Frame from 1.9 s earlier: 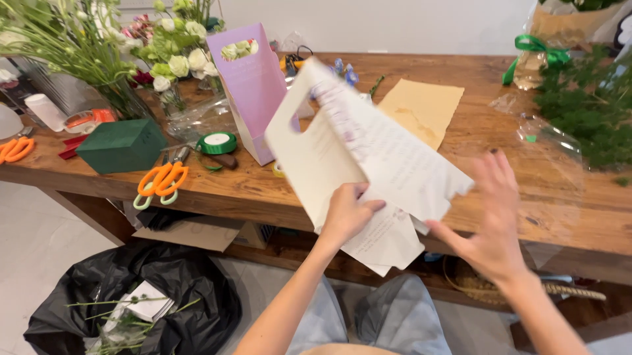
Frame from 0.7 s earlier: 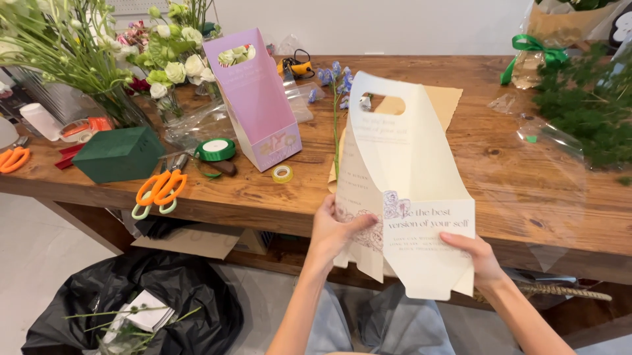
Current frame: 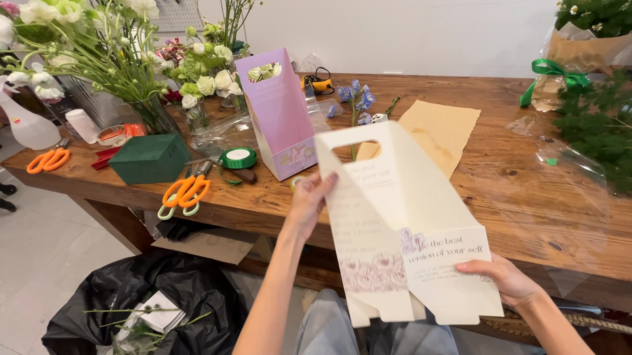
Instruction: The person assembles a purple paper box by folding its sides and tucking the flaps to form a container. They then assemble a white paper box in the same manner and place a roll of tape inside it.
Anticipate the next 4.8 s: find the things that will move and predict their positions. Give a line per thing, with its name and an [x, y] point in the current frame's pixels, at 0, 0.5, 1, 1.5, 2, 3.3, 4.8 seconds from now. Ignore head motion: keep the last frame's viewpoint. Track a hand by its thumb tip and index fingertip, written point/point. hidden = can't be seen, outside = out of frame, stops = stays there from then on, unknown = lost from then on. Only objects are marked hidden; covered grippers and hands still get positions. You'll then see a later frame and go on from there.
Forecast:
white paper box with handle: [405, 225] [393, 219] [415, 190] [418, 199] [421, 209] [416, 227] [405, 217]
left hand: [338, 180]/[342, 174] [322, 141]/[330, 150] [425, 243]/[368, 191] [400, 236]/[371, 197] [384, 273]/[375, 180] [375, 220]/[394, 188] [379, 220]/[373, 177]
right hand: [459, 270]/[442, 254] [449, 264]/[430, 248] [446, 228]/[439, 213] [443, 230]/[445, 194] [453, 188]/[426, 201] [445, 189]/[417, 205] [430, 241]/[449, 191]

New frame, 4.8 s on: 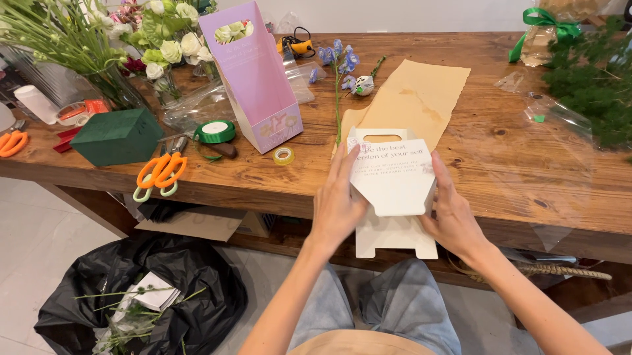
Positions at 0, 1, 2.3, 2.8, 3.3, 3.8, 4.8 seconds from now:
white paper box with handle: [393, 187] [407, 165] [396, 152] [393, 155] [394, 155] [392, 160] [397, 175]
left hand: [367, 192]/[359, 146] [362, 207]/[373, 181] [399, 180]/[348, 145] [376, 180]/[337, 158] [337, 186]/[349, 158] [366, 181]/[345, 155] [381, 206]/[370, 165]
right hand: [419, 209]/[439, 157] [459, 159]/[461, 111] [438, 159]/[419, 152] [439, 177]/[448, 139] [410, 169]/[455, 126] [435, 162]/[441, 122] [436, 184]/[428, 156]

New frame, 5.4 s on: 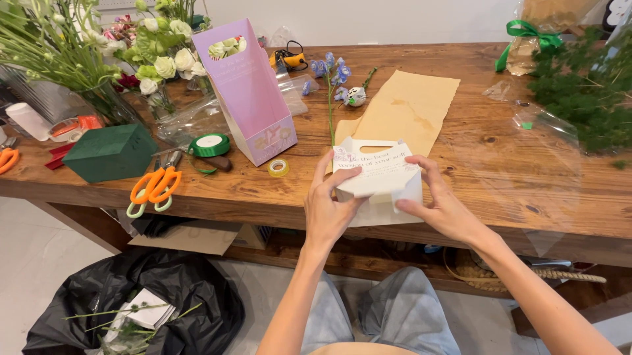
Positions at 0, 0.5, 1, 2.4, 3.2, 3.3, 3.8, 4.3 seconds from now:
white paper box with handle: [379, 181] [388, 179] [388, 179] [393, 180] [396, 174] [397, 174] [397, 178] [390, 168]
left hand: [367, 191]/[360, 172] [364, 192]/[382, 175] [383, 209]/[391, 186] [381, 190]/[396, 163] [371, 179]/[382, 158] [373, 182]/[383, 160] [376, 180]/[375, 173] [379, 171]/[378, 167]
right hand: [399, 203]/[406, 163] [427, 189]/[418, 151] [420, 180]/[418, 153] [412, 179]/[420, 156] [416, 171]/[427, 150] [420, 175]/[430, 152] [422, 179]/[428, 157] [421, 178]/[420, 158]

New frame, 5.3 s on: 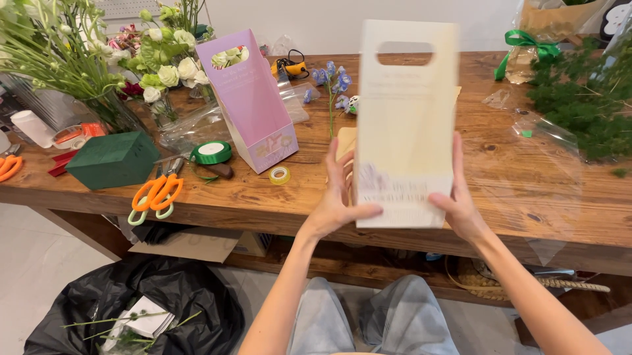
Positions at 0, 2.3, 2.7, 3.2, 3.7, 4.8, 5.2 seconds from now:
white paper box with handle: [406, 133] [392, 113] stops
roll of white tape: [67, 137] [67, 137] [67, 137] [67, 137] hidden [161, 56] [308, 107]
left hand: [384, 214]/[334, 136] [231, 152]/[236, 158] [39, 181]/[53, 175] [39, 138]/[34, 150] [30, 112]/[31, 117] [193, 94]/[200, 88] [326, 168]/[327, 158]
right hand: [425, 193]/[455, 131] [299, 215]/[295, 203] [107, 170]/[106, 177] [64, 135]/[66, 142] [95, 140]/[97, 149] [229, 126]/[231, 144] [343, 169]/[353, 191]

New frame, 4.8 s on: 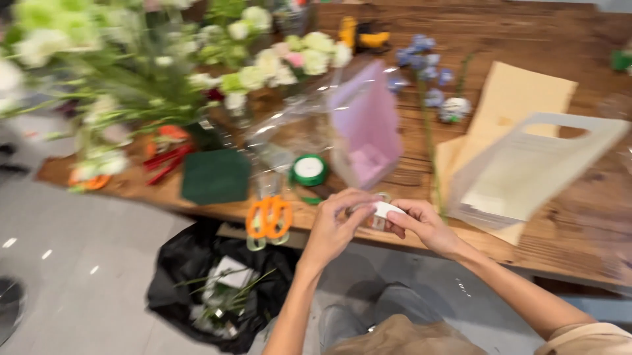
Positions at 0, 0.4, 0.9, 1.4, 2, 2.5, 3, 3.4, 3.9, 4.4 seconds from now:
white paper box with handle: [523, 176] [523, 176] [523, 176] [523, 176] [522, 184] [524, 182] [515, 184] [518, 186] [542, 197] [542, 197]
roll of white tape: [383, 215] [517, 267] [599, 334] outside stops
left hand: [375, 207]/[381, 200] [488, 268]/[484, 253] [529, 286]/[531, 273] [517, 185]/[481, 143] [480, 137]/[479, 143] [484, 162]/[484, 141] [498, 164]/[468, 140] [495, 155]/[467, 138] [496, 185]/[468, 150] [507, 192]/[473, 151]
right hand: [387, 213]/[388, 228] [475, 234]/[482, 255] [520, 249]/[525, 272] [569, 198]/[601, 162] [526, 192]/[518, 165] [560, 184]/[583, 158] [555, 182]/[546, 183] [553, 192]/[543, 188] [576, 187]/[582, 173] [593, 183]/[588, 179]

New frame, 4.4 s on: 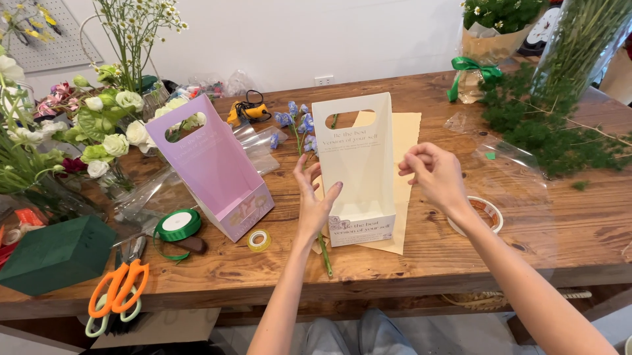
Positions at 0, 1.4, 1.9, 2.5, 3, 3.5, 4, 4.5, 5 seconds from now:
roll of white tape: [478, 216] [462, 222] [460, 226] [462, 234] [472, 271] [433, 252] [433, 246] [432, 245] [423, 259]
left hand: [342, 185]/[303, 155] [445, 248]/[452, 246] [457, 257]/[438, 219] [435, 253]/[428, 241] [362, 289]/[358, 299] [384, 271]/[381, 240] [410, 259]/[408, 263] [399, 263]/[406, 258] [400, 260]/[390, 233]
right hand: [409, 157]/[407, 155] [455, 241]/[451, 227] [488, 224]/[469, 214] [489, 217]/[473, 219] [453, 273]/[480, 289] [439, 272]/[459, 274] [419, 260]/[436, 266] stops

